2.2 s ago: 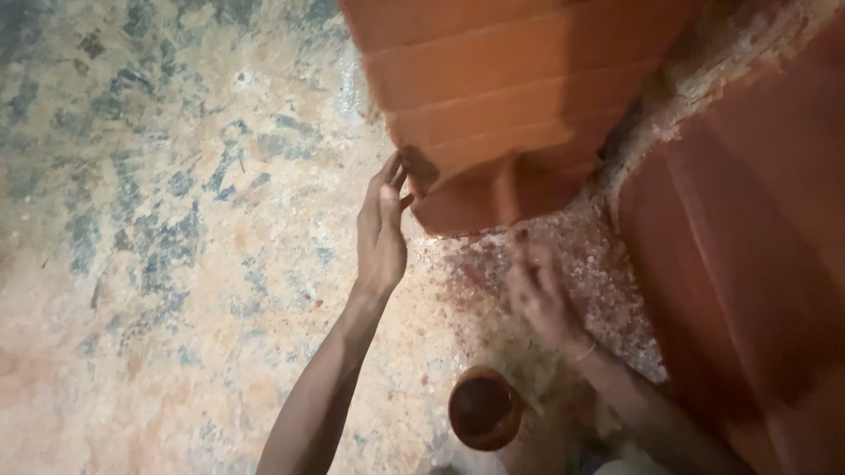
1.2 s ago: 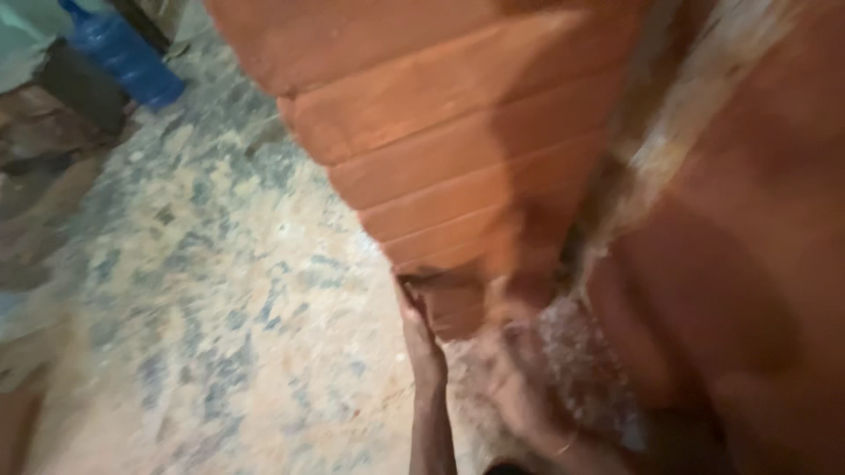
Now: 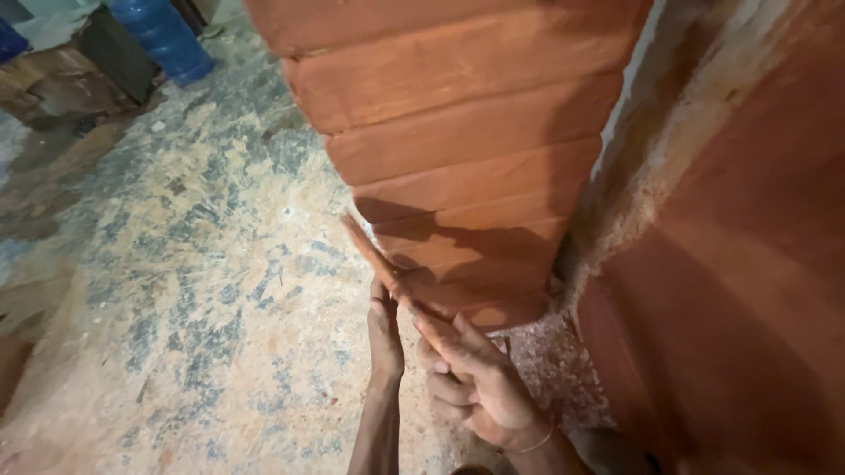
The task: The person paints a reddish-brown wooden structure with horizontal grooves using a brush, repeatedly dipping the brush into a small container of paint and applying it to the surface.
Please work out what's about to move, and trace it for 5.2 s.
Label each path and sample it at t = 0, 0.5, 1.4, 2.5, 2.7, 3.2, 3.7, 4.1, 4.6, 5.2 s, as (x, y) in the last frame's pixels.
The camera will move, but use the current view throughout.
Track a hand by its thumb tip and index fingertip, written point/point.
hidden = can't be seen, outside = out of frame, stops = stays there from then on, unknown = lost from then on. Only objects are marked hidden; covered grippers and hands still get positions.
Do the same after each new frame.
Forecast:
wide flat paintbrush: (393, 284) (618, 230) (564, 252) (396, 311) (490, 276) (447, 290) (553, 260) (474, 283) (547, 251) (382, 323)
left hand: (370, 303)/(396, 261) (379, 308)/(383, 262) (402, 299)/(385, 261) (380, 305)/(382, 262) (374, 306)/(379, 262) (377, 306)/(382, 265) (371, 305)/(380, 264) (375, 307)/(381, 268) (373, 307)/(381, 265) (385, 323)/(350, 270)
right hand: (454, 343)/(429, 304) (615, 299)/(613, 245) (546, 338)/(561, 251) (440, 372)/(424, 338) (506, 346)/(493, 293) (462, 352)/(451, 316) (553, 342)/(553, 287) (476, 346)/(478, 302) (563, 332)/(551, 275) (433, 385)/(409, 352)

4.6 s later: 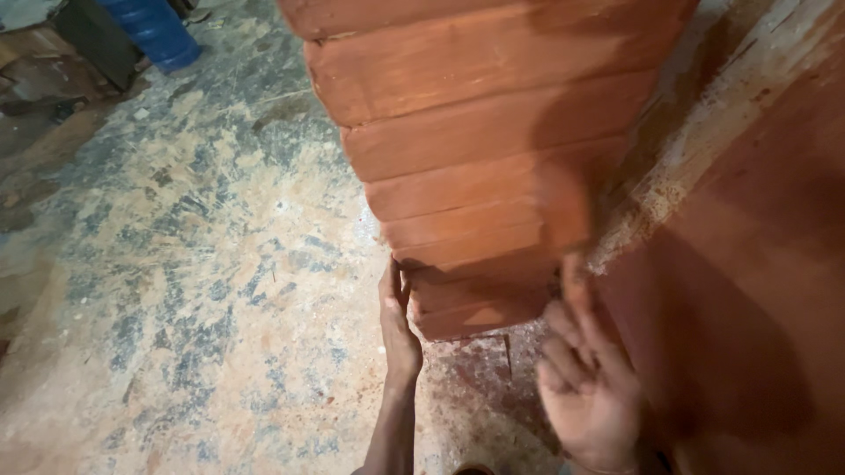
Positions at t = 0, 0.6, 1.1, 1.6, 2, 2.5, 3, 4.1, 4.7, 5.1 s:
wide flat paintbrush: (572, 245) (399, 313) (460, 287) (496, 280) (484, 296) (499, 280) (459, 329) (573, 265) (571, 301) (572, 275)
left hand: (386, 297)/(391, 255) (401, 314)/(361, 258) (385, 298)/(390, 256) (385, 299)/(388, 254) (380, 299)/(389, 254) (377, 299)/(388, 256) (379, 302)/(390, 256) (387, 306)/(388, 258) stops
right hand: (587, 326)/(574, 269) (452, 377)/(427, 344) (470, 354)/(471, 329) (516, 354)/(505, 334) (497, 337)/(491, 331) (522, 348)/(514, 331) (472, 368)/(470, 352) (575, 335)/(581, 315) (589, 348)/(589, 333) (581, 342)/(592, 322)

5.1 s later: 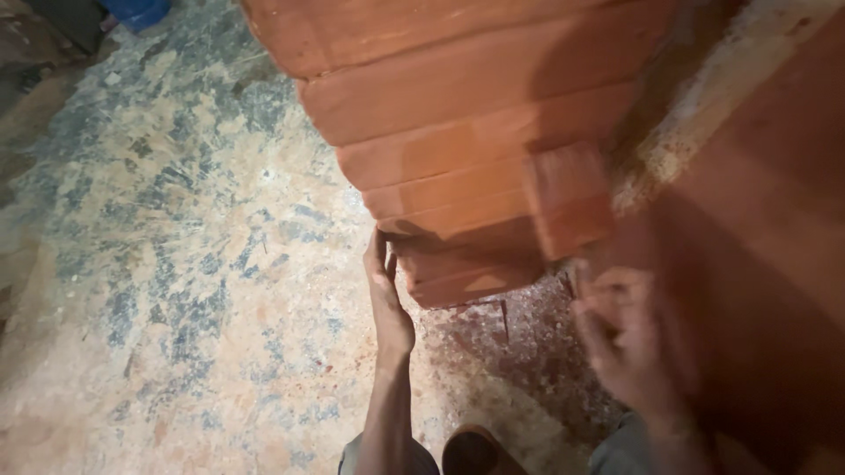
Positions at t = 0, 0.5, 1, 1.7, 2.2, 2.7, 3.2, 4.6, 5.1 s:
wide flat paintbrush: (574, 235) (459, 279) (446, 253) (342, 278) (450, 288) (344, 278) (440, 286) (504, 280) (467, 269)
left hand: (374, 277)/(376, 225) (370, 276)/(374, 220) (403, 278)/(391, 240) (389, 299)/(363, 281) (484, 335)/(445, 303) (383, 307)/(347, 279) (451, 337)/(435, 301) (490, 335)/(482, 301) (480, 317)/(466, 279)
right hand: (584, 305)/(596, 284) (479, 323)/(475, 307) (459, 314)/(456, 290) (534, 243)/(585, 206) (517, 254)/(577, 212) (520, 251)/(576, 207) (523, 251)/(579, 211) stops

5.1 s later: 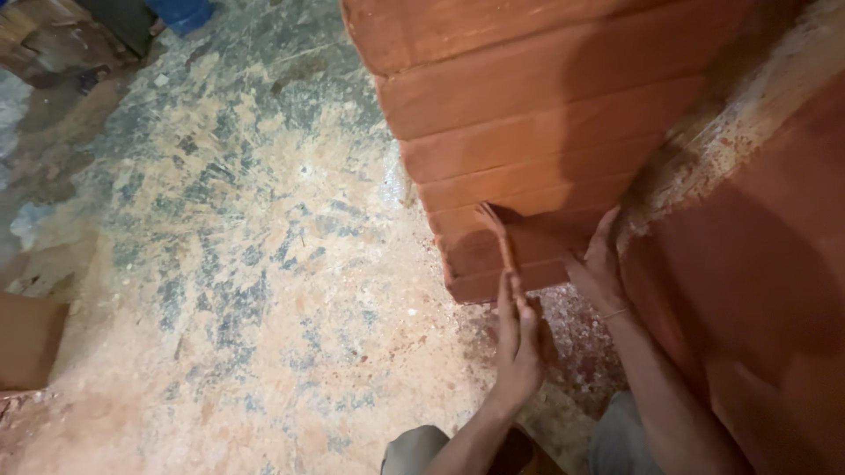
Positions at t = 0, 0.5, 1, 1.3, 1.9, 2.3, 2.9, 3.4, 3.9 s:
wide flat paintbrush: (508, 260) (480, 269) (589, 262) (468, 270) (580, 248) (460, 254) (533, 237) (529, 233) (461, 259)
left hand: (522, 308)/(507, 271) (510, 309)/(484, 278) (573, 312)/(567, 273) (511, 313)/(479, 284) (568, 296)/(561, 255) (504, 293)/(470, 263) (539, 280)/(521, 234) (550, 285)/(528, 238) (507, 301)/(465, 267)

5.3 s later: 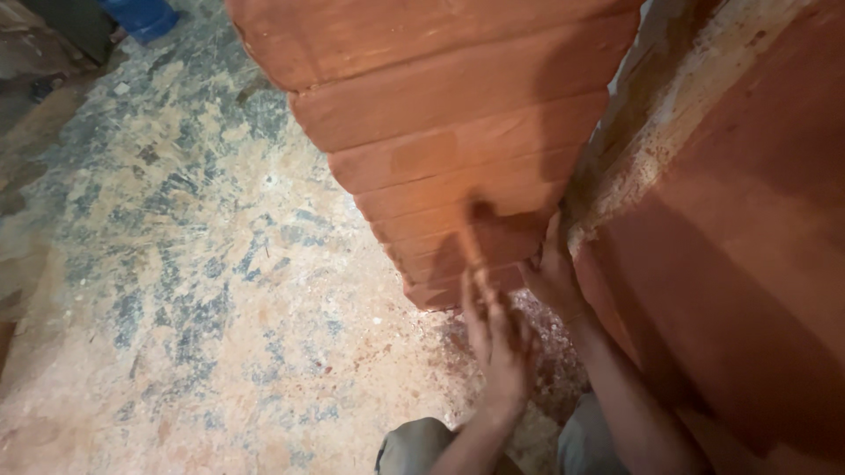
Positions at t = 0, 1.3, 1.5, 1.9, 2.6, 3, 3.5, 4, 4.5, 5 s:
wide flat paintbrush: (474, 257) (396, 303) (449, 305) (573, 279) (564, 259) (473, 298) (548, 285) (411, 326) (582, 290) (442, 309)
left hand: (492, 302)/(467, 269) (419, 360)/(397, 323) (458, 354)/(447, 318) (489, 331)/(495, 310) (358, 261)/(368, 223) (362, 265)/(372, 225) (364, 270)/(364, 225) (357, 276)/(363, 223) (378, 278)/(364, 232) (395, 288)/(385, 259)
right hand: (519, 257)/(555, 209) (527, 285)/(540, 247) (482, 358)/(472, 312) (573, 308)/(571, 289) (561, 296)/(564, 287) (461, 316)/(465, 298) (538, 315)/(549, 305) (418, 347)/(428, 365) (563, 315)/(577, 306) (453, 340)/(460, 316)

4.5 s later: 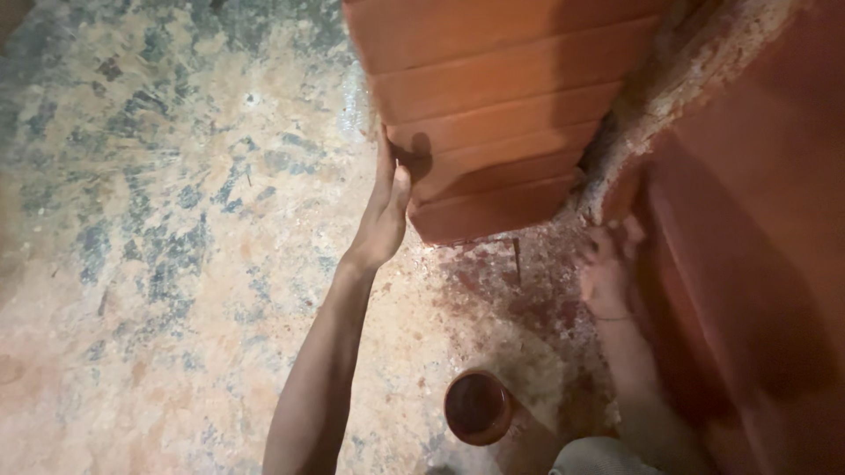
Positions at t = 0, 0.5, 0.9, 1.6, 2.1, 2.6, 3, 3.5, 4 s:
wide flat paintbrush: (618, 205) (457, 230) (580, 219) (606, 222) (450, 243) (538, 229) (519, 228) (510, 231) (554, 233)
left hand: (404, 163)/(381, 118) (416, 189)/(399, 163) (421, 204)/(408, 180) stops
right hand: (595, 233)/(610, 224) (469, 262)/(475, 238) (566, 240)/(570, 234) (586, 247)/(596, 239) (461, 280)/(463, 258) (529, 267)/(532, 245) (522, 262)/(529, 242) (495, 260)/(499, 243) (552, 258)/(557, 247)

